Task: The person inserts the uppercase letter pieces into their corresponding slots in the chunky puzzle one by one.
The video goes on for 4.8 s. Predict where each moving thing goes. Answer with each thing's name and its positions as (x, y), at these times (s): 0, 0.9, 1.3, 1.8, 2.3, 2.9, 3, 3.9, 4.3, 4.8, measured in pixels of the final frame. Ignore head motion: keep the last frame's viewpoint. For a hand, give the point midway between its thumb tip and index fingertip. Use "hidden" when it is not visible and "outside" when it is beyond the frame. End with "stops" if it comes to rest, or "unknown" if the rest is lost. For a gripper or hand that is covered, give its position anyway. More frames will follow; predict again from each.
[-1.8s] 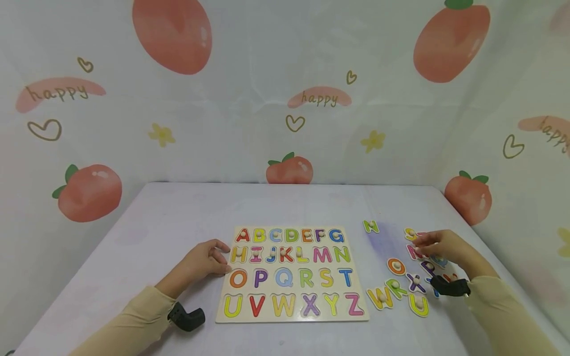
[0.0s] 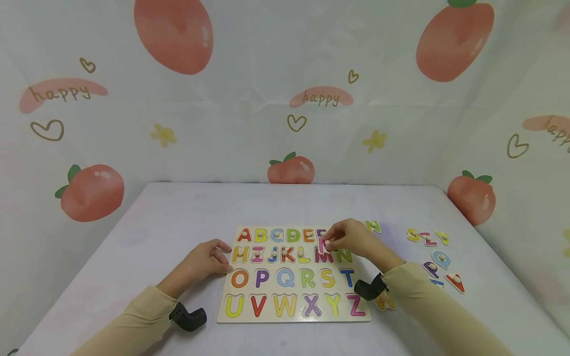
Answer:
green letter N piece: (374, 226) (374, 226) (374, 226) (374, 226) (374, 226) (373, 226) (373, 226) (343, 253) stops
right hand: (324, 246) (320, 256) (320, 253) (354, 223) (373, 219) (370, 228) (370, 228) (340, 254) stops

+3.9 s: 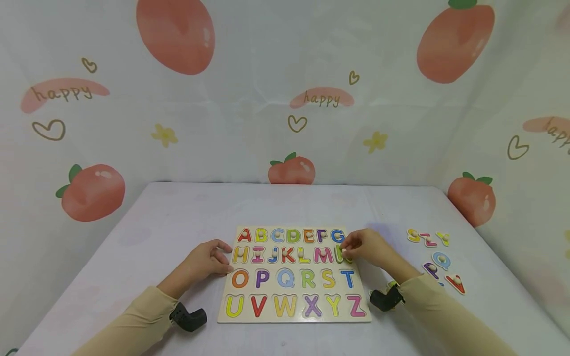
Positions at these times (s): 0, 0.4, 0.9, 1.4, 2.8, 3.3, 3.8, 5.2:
orange letter O piece: (397, 264) (397, 264) (397, 264) (397, 264) (369, 246) (289, 253) (248, 275) (240, 278)
right hand: (341, 255) (340, 257) (342, 254) (378, 239) (366, 250) (286, 256) (244, 278) (248, 271)

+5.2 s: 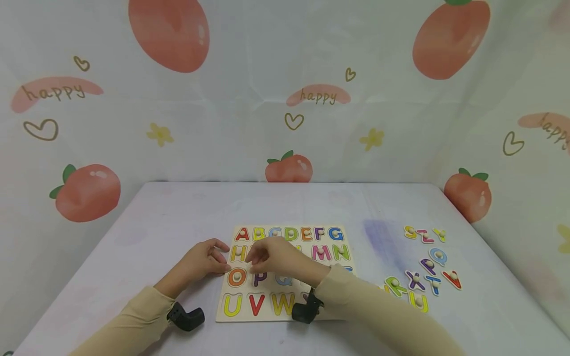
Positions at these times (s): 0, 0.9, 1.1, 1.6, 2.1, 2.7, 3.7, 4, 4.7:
purple letter P piece: (428, 266) (428, 266) (428, 266) (428, 266) (427, 265) (373, 241) (264, 268) (259, 276) (258, 277)
right hand: (246, 270) (389, 239) (413, 244) (428, 263) (426, 265) (372, 242) (263, 270) (258, 275) (255, 280)

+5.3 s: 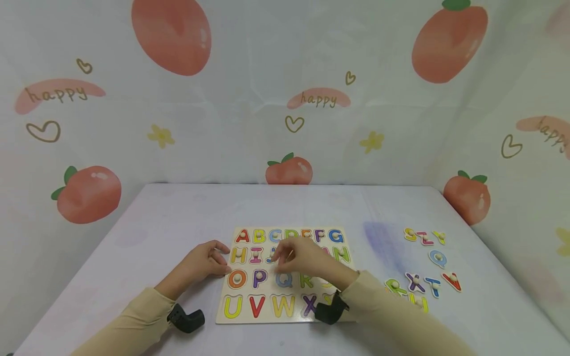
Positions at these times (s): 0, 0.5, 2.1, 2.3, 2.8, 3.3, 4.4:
light blue letter Q piece: (437, 258) (437, 258) hidden (422, 242) (342, 235) (289, 268) (283, 277)
right hand: (273, 269) (356, 239) unknown

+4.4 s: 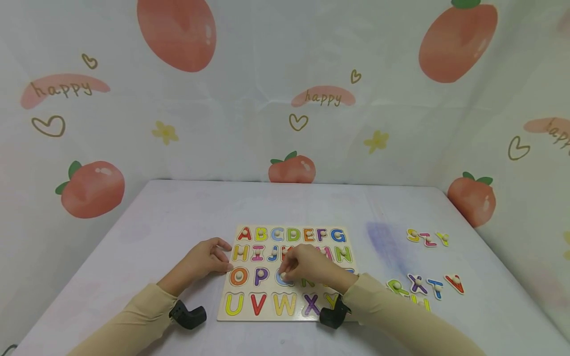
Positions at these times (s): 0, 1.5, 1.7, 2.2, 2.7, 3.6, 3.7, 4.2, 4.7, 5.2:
green letter R piece: (397, 288) (397, 288) (397, 288) (397, 289) (396, 289) (326, 259) (317, 262) (307, 276) stops
right hand: (279, 280) (396, 242) (395, 262) (395, 289) (395, 290) (324, 262) (316, 264) (304, 276) (304, 279) (331, 261)

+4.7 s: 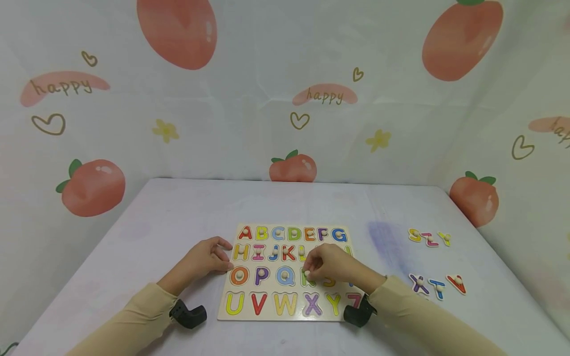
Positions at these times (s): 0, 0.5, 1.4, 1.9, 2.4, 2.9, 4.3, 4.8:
yellow letter S piece: (415, 235) (415, 235) (415, 235) (415, 234) (406, 231) (397, 227) (330, 275) (328, 276)
right hand: (304, 279) (332, 261) (413, 226) (413, 232) unknown

